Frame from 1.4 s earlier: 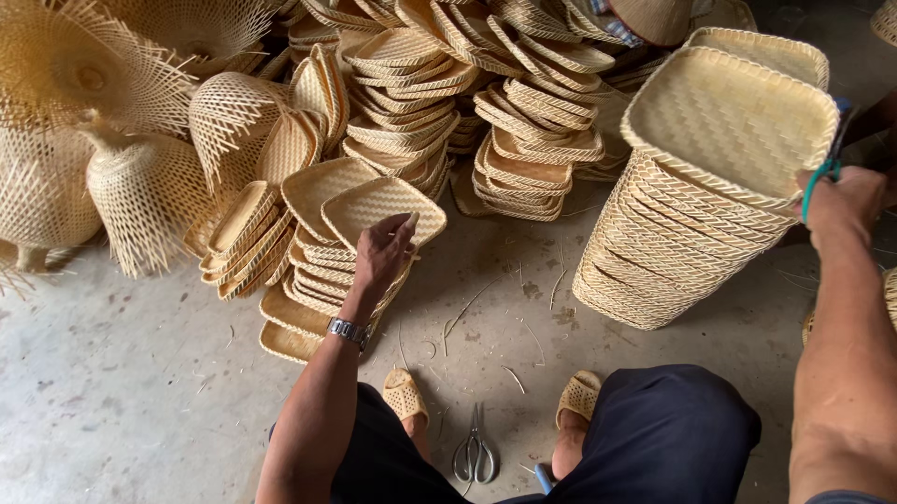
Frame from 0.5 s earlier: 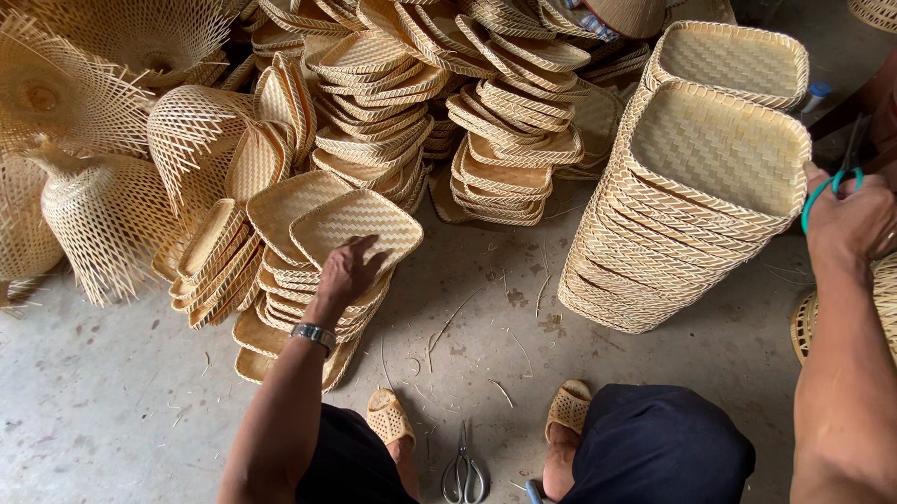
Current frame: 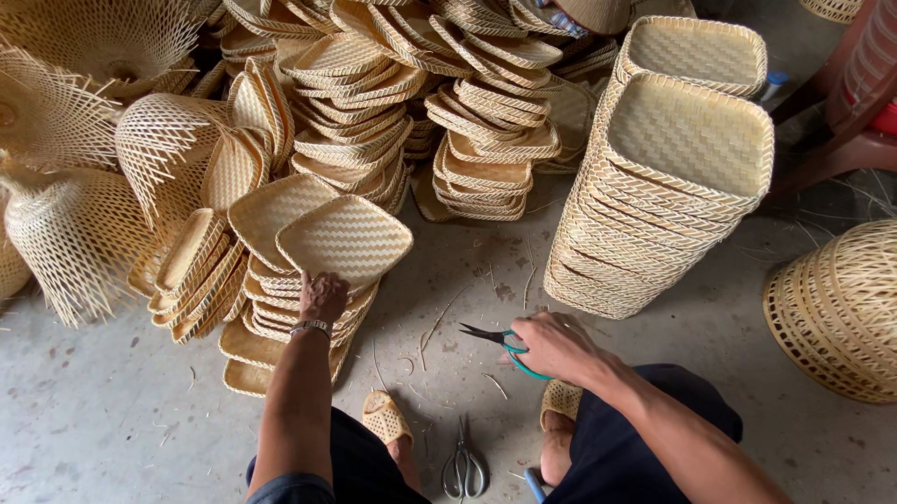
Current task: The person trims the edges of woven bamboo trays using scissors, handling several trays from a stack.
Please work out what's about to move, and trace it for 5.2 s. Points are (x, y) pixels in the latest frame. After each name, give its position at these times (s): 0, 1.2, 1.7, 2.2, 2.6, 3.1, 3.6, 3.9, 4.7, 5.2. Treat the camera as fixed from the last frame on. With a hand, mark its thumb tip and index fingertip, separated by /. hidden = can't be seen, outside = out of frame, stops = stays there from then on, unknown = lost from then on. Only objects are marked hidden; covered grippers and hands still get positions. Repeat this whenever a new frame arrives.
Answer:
green-handled scissors: (507, 340) (614, 221) (607, 232) (627, 225) (468, 300) (471, 284) (493, 290) (494, 304) (466, 307) (465, 310)
woven bamboo tray: (345, 242) (479, 171) (488, 268) (485, 264) (492, 203) (484, 199) (490, 180) (453, 172) (468, 176) (488, 193)
left hand: (342, 288)/(343, 291) (437, 313)/(455, 291) (390, 251)/(359, 206) (393, 241)/(409, 234) (404, 223)/(423, 218) (401, 229)/(418, 222) (391, 223)/(398, 204) (348, 226)/(350, 198) (366, 230)/(382, 217) (371, 234)/(390, 234)
right hand: (502, 360)/(528, 343) (593, 216)/(584, 217) (584, 235)/(588, 250) (592, 220)/(606, 223) (464, 302)/(461, 280) (462, 292)/(469, 288) (460, 306)/(471, 289) (486, 339)/(526, 312) (459, 338)/(496, 312) (452, 334)/(487, 311)

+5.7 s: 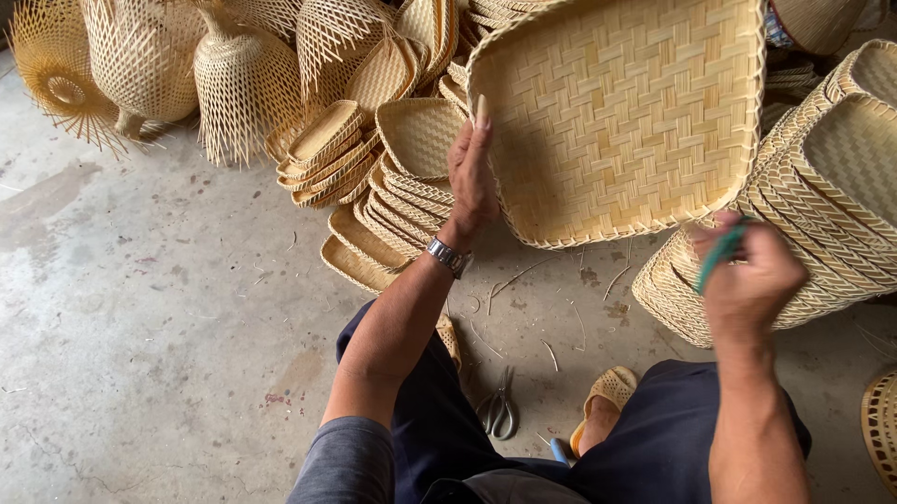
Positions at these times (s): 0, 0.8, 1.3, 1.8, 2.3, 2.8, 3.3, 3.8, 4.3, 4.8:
green-handled scissors: (726, 245) (811, 220) (845, 229) (825, 225) (759, 231) (746, 240) (747, 241) (754, 239) (722, 255) (723, 272)
woven bamboo tray: (617, 115) (706, 149) (672, 153) (655, 160) (611, 185) (621, 194) (622, 189) (606, 204) (595, 206) (576, 223)
left hand: (483, 125)/(498, 131) (483, 123)/(458, 88) (504, 134)/(524, 135) (513, 132)/(532, 128) (500, 131)/(515, 116) (508, 134)/(518, 119) (509, 136)/(514, 115) (514, 140)/(525, 123) (523, 153)/(542, 129) (509, 148)/(523, 125)
right hand: (696, 224)/(707, 234) (809, 227)/(816, 235) (787, 219)/(803, 221) (774, 219)/(784, 245) (716, 232)/(746, 247) (711, 235)/(723, 261) (712, 238)/(724, 264) (714, 241)/(744, 242) (690, 272)/(733, 281) (691, 296)/(743, 299)

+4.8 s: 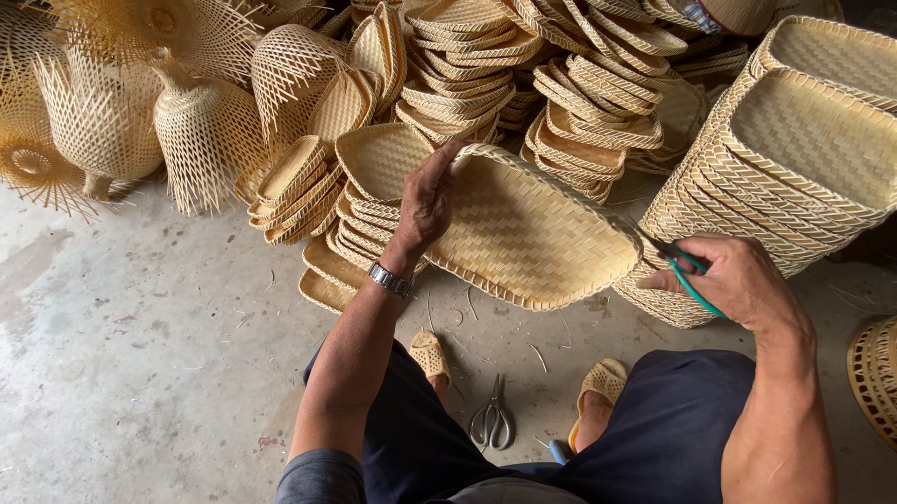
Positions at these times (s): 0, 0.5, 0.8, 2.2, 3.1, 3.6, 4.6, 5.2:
green-handled scissors: (674, 256) (661, 267) (660, 270) (668, 273) (629, 237) (613, 242) (611, 258) (611, 258)
woven bamboo tray: (530, 228) (525, 239) (523, 247) (519, 253) (521, 248) (525, 249) (528, 275) (534, 268)
left hand: (455, 165)/(465, 142) (457, 167)/(469, 145) (462, 170)/(474, 149) (463, 170)/(477, 154) (482, 187)/(496, 166) (494, 199)/(508, 171) stops
right hand: (648, 283)/(697, 280) (634, 295)/(672, 289) (633, 298)/(669, 287) (636, 299)/(674, 291) (604, 276)/(664, 259) (589, 270)/(619, 269) (596, 291)/(601, 280) (591, 278)/(603, 283)

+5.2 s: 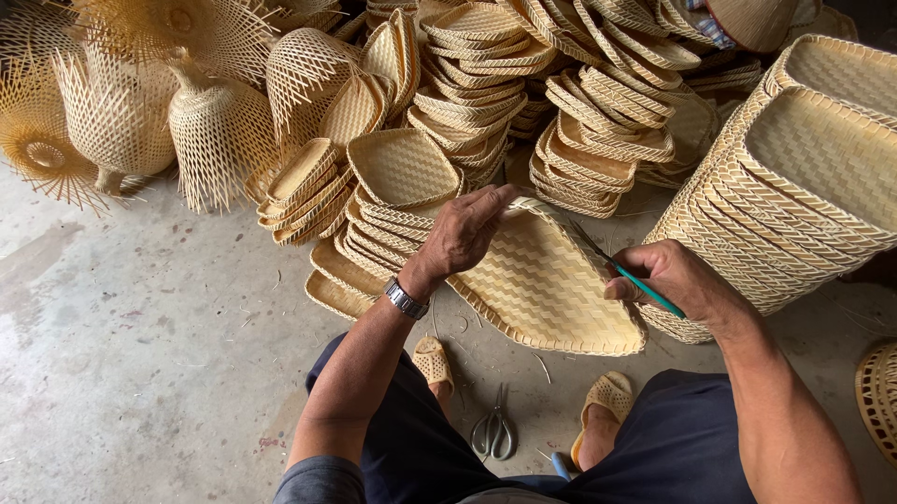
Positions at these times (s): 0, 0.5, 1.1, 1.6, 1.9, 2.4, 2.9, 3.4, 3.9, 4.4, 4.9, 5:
green-handled scissors: (625, 273) (644, 248) (702, 218) (770, 206) (775, 199) (719, 208) (587, 246) (595, 232) (688, 203) (738, 197) (725, 204) (718, 206)
woven bamboo tray: (547, 280) (541, 269) (574, 178) (627, 183) (583, 156) (579, 137) (599, 147) (609, 154) (589, 148) (620, 179) (610, 186) (602, 189)
left hand: (505, 211)/(520, 186) (494, 198)/(512, 178) (454, 162)/(456, 141) (552, 265)/(578, 214) (501, 162)/(514, 154) (476, 146)/(492, 135) (521, 159)/(535, 148) (511, 164)/(528, 153) (491, 157)/(506, 151) (513, 174)/(492, 129) (515, 174)/(490, 140) (512, 165)/(478, 137)
right hand: (605, 293)/(616, 297) (619, 263)/(624, 260) (667, 225)/(659, 214) (742, 207)/(728, 188) (780, 186)/(737, 197) (682, 202)/(699, 209) (566, 248)/(595, 261) (588, 232)/(573, 251) (708, 191)/(651, 207) (692, 209)/(702, 206) (679, 214)/(686, 221) (673, 219)/(680, 209)

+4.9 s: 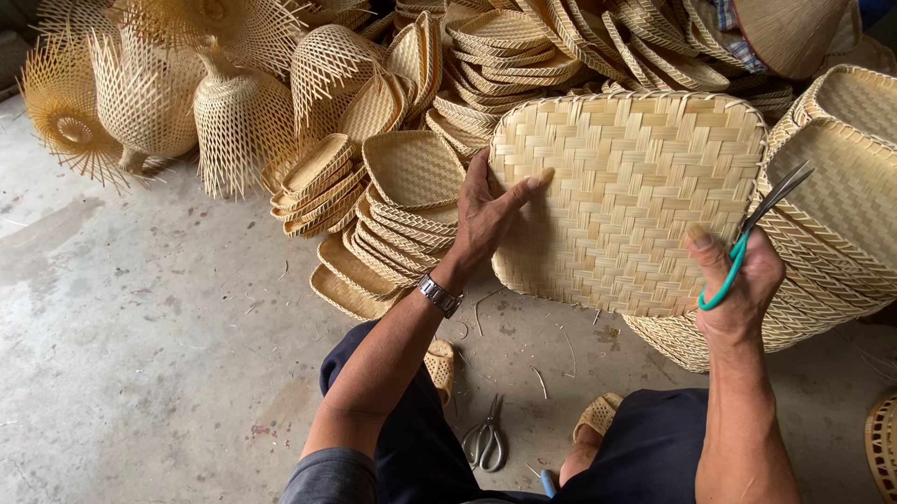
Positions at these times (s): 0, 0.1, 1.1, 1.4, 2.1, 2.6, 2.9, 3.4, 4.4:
green-handled scissors: (744, 231) (736, 232) (713, 243) (684, 255) (776, 235) (771, 236) (760, 237) (772, 215) (767, 216)
woven bamboo tray: (626, 203) (618, 205) (579, 242) (569, 253) (646, 213) (640, 219) (629, 223) (595, 204) (590, 159)
left hand: (532, 184)/(509, 147) (529, 174)/(498, 143) (466, 142)/(463, 120) (530, 187)/(544, 175) (517, 195)/(515, 140) (521, 183)/(514, 135) (510, 173)/(511, 143) (475, 154)/(482, 138) (451, 148)/(466, 138)
right hand: (695, 237)/(702, 245) (689, 242)/(697, 232) (669, 262)/(672, 248) (642, 273)/(645, 252) (736, 245)/(737, 225) (731, 251)/(735, 226) (714, 253)/(721, 237) (743, 235)/(748, 248) (722, 218)/(724, 217)

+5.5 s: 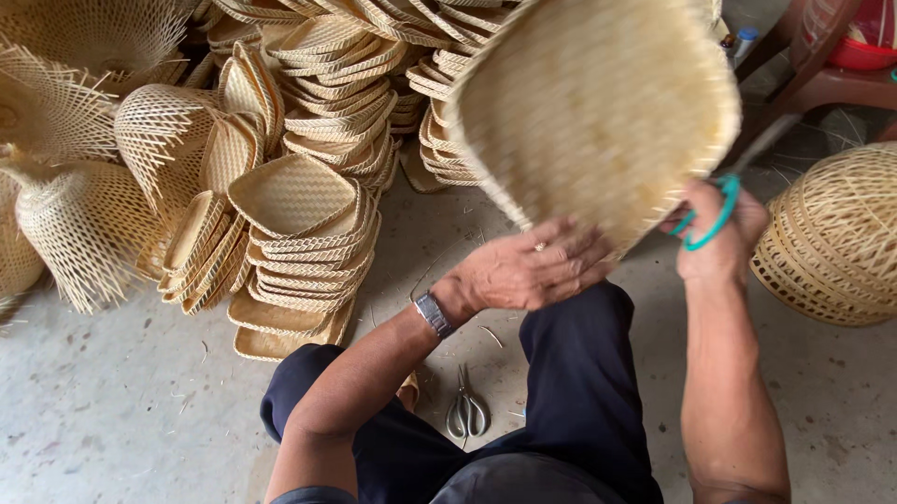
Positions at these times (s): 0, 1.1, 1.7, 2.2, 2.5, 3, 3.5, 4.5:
green-handled scissors: (718, 193) (702, 385) (708, 314) (536, 241) (463, 300) (464, 288) (505, 205) (546, 148)
woven bamboo tray: (594, 119) (678, 331) (688, 296) (670, 287) stops
woven bamboo tray: (292, 196) (292, 196) (292, 196) (292, 196) (292, 196) (293, 213) (341, 144) (442, 134)
left hand: (561, 273)/(612, 259) (421, 291)/(416, 256) (376, 274)/(370, 245) (338, 274)/(331, 237) (340, 249)/(319, 231) (317, 242)/(321, 250) (350, 198)/(345, 205) (316, 180)/(351, 178)
right hand: (692, 186)/(691, 188) (704, 385)/(702, 383) (691, 299)/(689, 306) (518, 256)/(522, 239) (471, 313)/(480, 293) (471, 302)/(481, 287) (481, 214)/(500, 215) (517, 163)/(532, 172)

